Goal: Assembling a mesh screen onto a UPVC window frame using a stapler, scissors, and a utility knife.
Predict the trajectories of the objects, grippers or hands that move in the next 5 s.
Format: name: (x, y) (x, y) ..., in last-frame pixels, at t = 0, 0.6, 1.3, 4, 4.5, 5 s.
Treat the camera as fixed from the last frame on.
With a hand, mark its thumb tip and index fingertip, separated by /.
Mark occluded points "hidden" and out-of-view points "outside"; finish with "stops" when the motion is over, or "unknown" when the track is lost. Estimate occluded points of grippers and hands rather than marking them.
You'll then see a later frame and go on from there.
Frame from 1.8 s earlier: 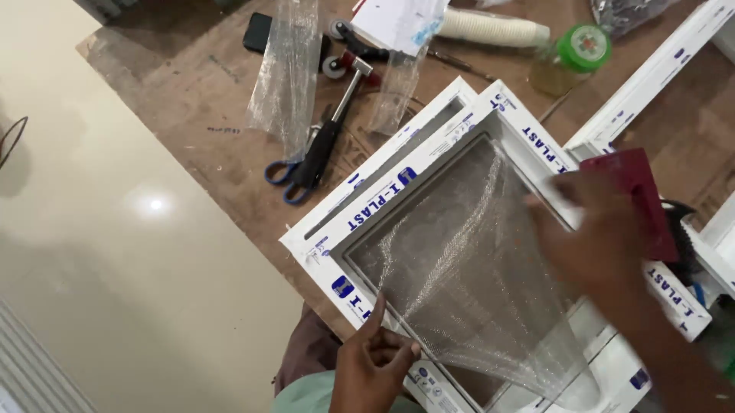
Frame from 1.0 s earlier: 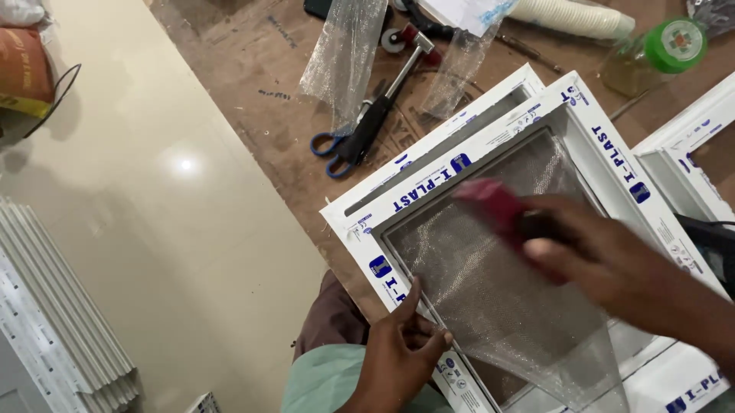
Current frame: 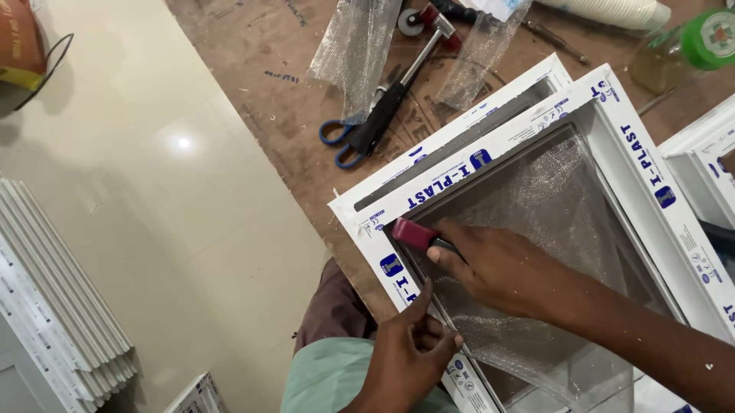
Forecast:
red staple gun: (427, 240) (419, 240) (422, 239) outside stops
white I-PLAST window frame with mesh: (551, 264) (546, 266) (548, 259) (574, 279) (720, 388) hidden
large mesh screen sheet: (540, 247) (540, 247) (542, 245) (576, 269) (697, 349) hidden
left hand: (456, 340)/(429, 285) (455, 340)/(426, 286) (459, 341)/(434, 283) (488, 147)/(481, 122) (510, 169)/(514, 125) (466, 357)/(502, 209)

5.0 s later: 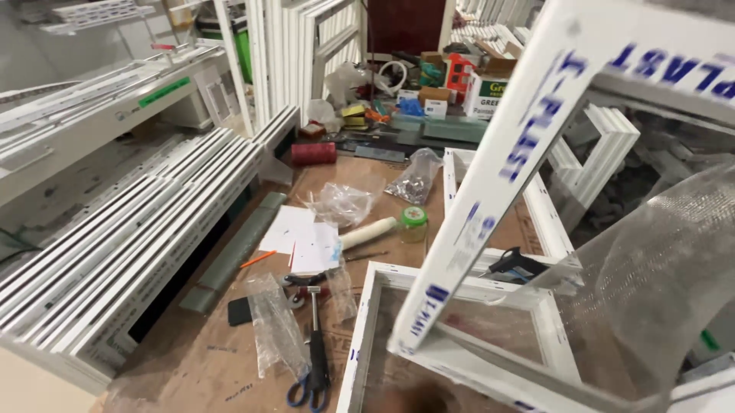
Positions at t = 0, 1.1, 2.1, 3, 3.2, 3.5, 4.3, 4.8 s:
red staple gun: (484, 238) (484, 238) (648, 309) (640, 347) (632, 342) (591, 315) (494, 255) (494, 255)
white I-PLAST window frame with mesh: (643, 229) (423, 282) (466, 346) (475, 355) stops
large mesh screen sheet: (649, 293) (487, 363) (493, 352) (504, 358) (507, 360) (507, 360) (480, 351) (479, 357)

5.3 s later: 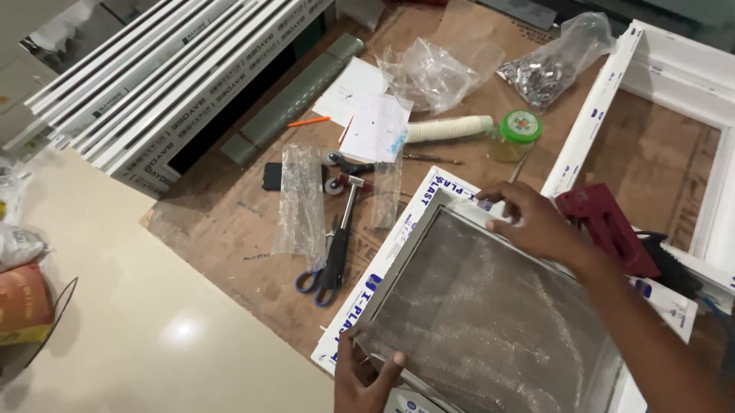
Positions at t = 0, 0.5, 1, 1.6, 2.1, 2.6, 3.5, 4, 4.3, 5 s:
large mesh screen sheet: (488, 315) (492, 315) (490, 318) (487, 319) (485, 318) (488, 329) (540, 336) (541, 337) (541, 338) (540, 361)
left hand: (403, 351)/(370, 319) (384, 345)/(359, 301) (385, 347)/(373, 290) (381, 347)/(372, 292) (365, 334)/(359, 314) (365, 358)/(365, 344) (490, 262)/(483, 249) (465, 264)/(475, 236) (475, 256)/(475, 225) (480, 255)/(466, 232)
right hand: (485, 231)/(478, 198) (465, 223)/(454, 211) (447, 222)/(444, 207) (425, 231)/(426, 223) (450, 219)/(460, 199) (504, 242)/(492, 232) (523, 256)/(539, 235) (538, 259)/(553, 240) (541, 260)/(555, 237) (493, 273)/(498, 238)

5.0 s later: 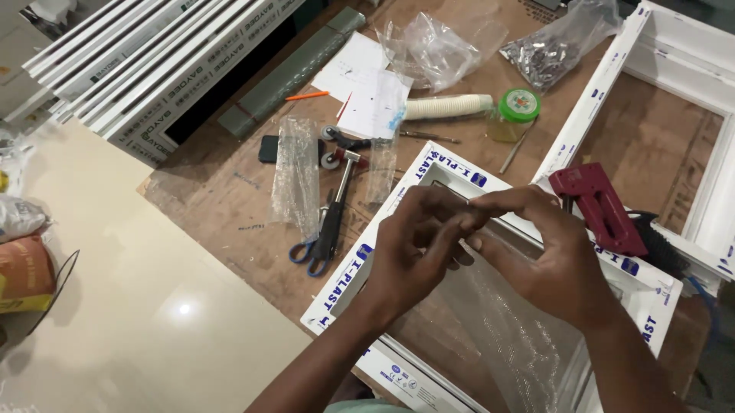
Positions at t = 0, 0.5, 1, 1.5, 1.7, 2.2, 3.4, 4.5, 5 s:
large mesh screen sheet: (517, 327) (517, 324) (511, 323) (463, 333) (444, 279) (460, 311) (448, 319) (565, 308) (540, 304)
blue-handled scissors: (312, 245) (312, 245) (312, 245) (312, 245) (312, 245) (302, 260) (281, 249) (353, 253) hidden
left hand: (464, 223)/(452, 201) (488, 251)/(482, 232) (480, 248)/(481, 230) (418, 247)/(414, 238) (412, 245)/(413, 238) (413, 268)/(417, 262) (419, 266)/(419, 262) (382, 252)/(378, 250) unknown
right hand: (476, 241)/(482, 207) (492, 228)/(491, 214) (493, 217)/(493, 205) (344, 231)/(335, 214) (294, 265)/(284, 254) (294, 286)/(296, 279) (313, 255)/(315, 247) (512, 295)/(502, 286) (475, 271)/(463, 264)

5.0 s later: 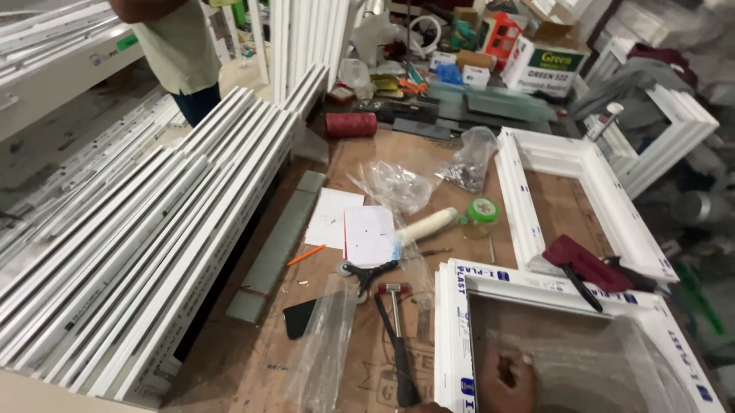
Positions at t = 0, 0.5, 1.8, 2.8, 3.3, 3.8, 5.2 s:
large mesh screen sheet: (608, 357) (621, 377) (590, 352) (593, 354) (593, 360) (590, 359) (585, 359)

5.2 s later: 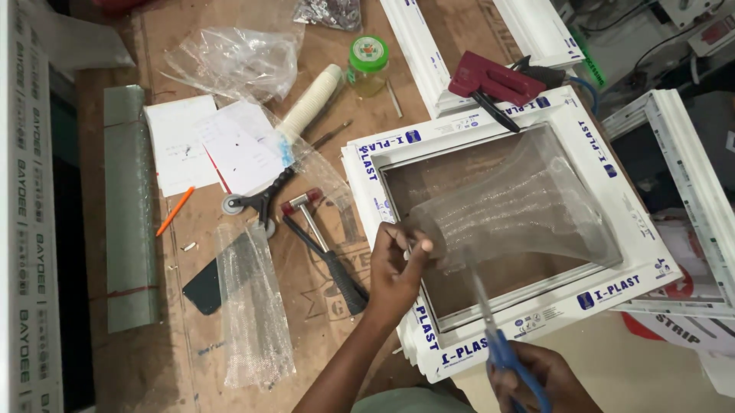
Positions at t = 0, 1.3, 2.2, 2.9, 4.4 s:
blue-handled scissors: (493, 333) (486, 354) (445, 336) (445, 326) (346, 328)
left hand: (428, 244)/(408, 245) (422, 261)/(415, 253) (425, 242)/(424, 239) (424, 242)/(420, 240) (322, 266)/(319, 250)
right hand: (495, 375)/(492, 369) (487, 385)/(477, 366) (450, 372)/(440, 362) (450, 357)/(440, 364) (364, 364)/(362, 346)

